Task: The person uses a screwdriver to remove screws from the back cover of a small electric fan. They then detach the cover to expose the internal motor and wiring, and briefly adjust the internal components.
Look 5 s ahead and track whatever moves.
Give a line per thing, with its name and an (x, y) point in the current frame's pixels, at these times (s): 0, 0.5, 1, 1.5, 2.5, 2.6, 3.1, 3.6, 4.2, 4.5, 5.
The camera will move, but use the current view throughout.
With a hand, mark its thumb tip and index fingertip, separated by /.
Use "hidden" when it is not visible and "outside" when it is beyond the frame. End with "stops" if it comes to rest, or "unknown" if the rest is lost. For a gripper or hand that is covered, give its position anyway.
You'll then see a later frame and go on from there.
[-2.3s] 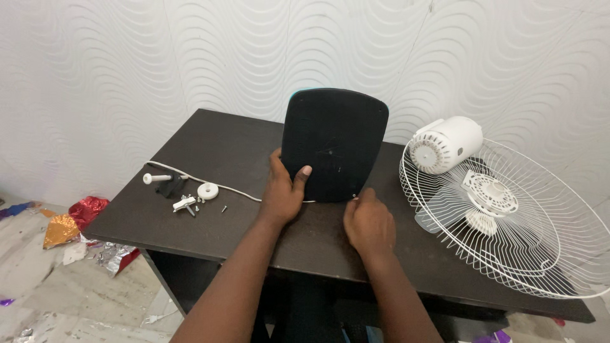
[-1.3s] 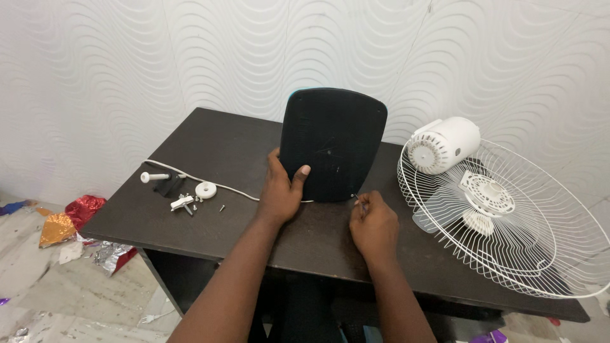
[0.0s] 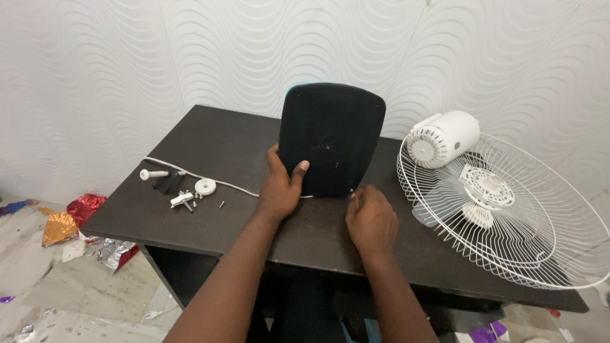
small screwdriver: (356, 195) (357, 193) (355, 196) (358, 198) (363, 190) (361, 193) (359, 197) (359, 197) (356, 189) (365, 196) (367, 203)
right hand: (355, 200)/(360, 200) (360, 192)/(362, 206) (364, 193)/(357, 202) (358, 196)/(364, 200) (368, 195)/(361, 198) (363, 199)/(358, 198) (356, 198)/(357, 204) (355, 199)/(355, 205) (361, 198)/(357, 192) stops

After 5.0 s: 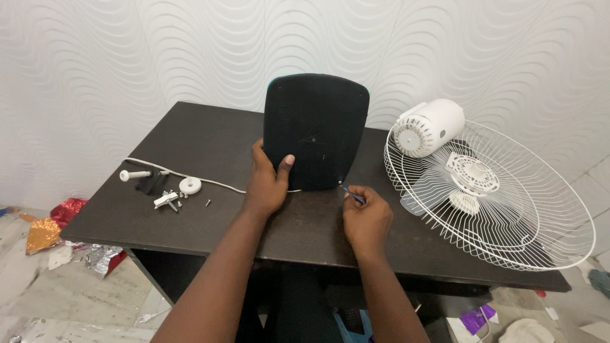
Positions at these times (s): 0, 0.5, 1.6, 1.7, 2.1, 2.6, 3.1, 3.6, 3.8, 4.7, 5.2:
small screwdriver: (354, 195) (352, 195) (351, 194) (352, 194) (351, 193) (348, 193) (344, 188) stops
right hand: (348, 195)/(351, 188) (346, 194)/(349, 190) (346, 191)/(349, 187) (347, 190)/(350, 187) (346, 191)/(349, 186) (346, 194)/(350, 186) (342, 189)/(343, 184) (345, 189)/(349, 203) (344, 188)/(349, 200) (341, 192)/(347, 199) (341, 193)/(347, 190)

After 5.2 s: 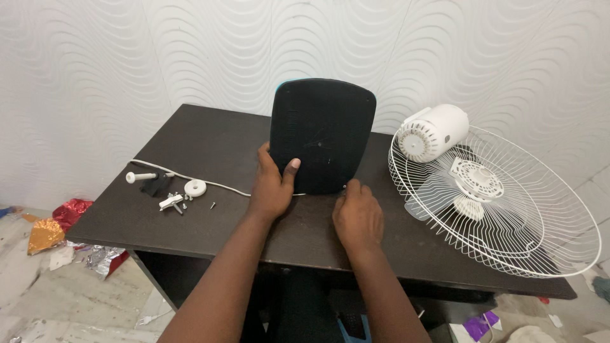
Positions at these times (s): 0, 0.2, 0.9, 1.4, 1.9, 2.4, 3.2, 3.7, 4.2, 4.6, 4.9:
right hand: (345, 195)/(351, 192) (345, 194)/(349, 198) (347, 194)/(350, 191) (349, 191)/(354, 190) (349, 192)/(352, 194) (346, 194)/(348, 204) (345, 194)/(347, 205) (346, 190)/(347, 205) (345, 197)/(352, 199) stops

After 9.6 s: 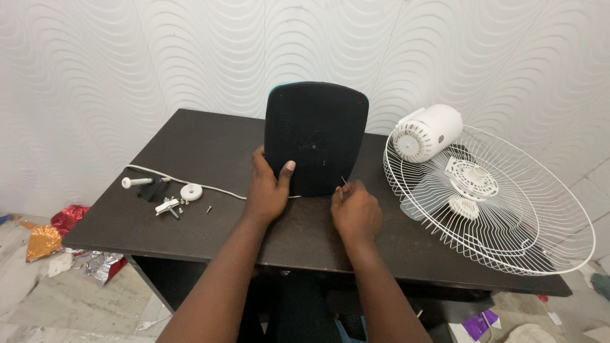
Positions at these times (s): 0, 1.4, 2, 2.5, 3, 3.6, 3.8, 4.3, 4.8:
small screwdriver: (346, 184) (346, 186) (337, 190) (332, 195) (325, 193) (307, 204) stops
small silver screw: (340, 188) (341, 188) (327, 185) (320, 188) (276, 177) (195, 207) hidden hidden hidden
left hand: (290, 162)/(266, 146) (293, 160)/(267, 146) (294, 164)/(255, 139) (312, 189)/(317, 183) (271, 183)/(271, 178) (193, 211)/(189, 209) (184, 211)/(182, 207) (183, 207)/(182, 206) (176, 199)/(178, 200)
right hand: (338, 190)/(345, 192) (338, 192)/(347, 194) (328, 189)/(333, 188) (322, 190)/(325, 188) (318, 190)/(321, 193) (296, 202)/(309, 206) stops

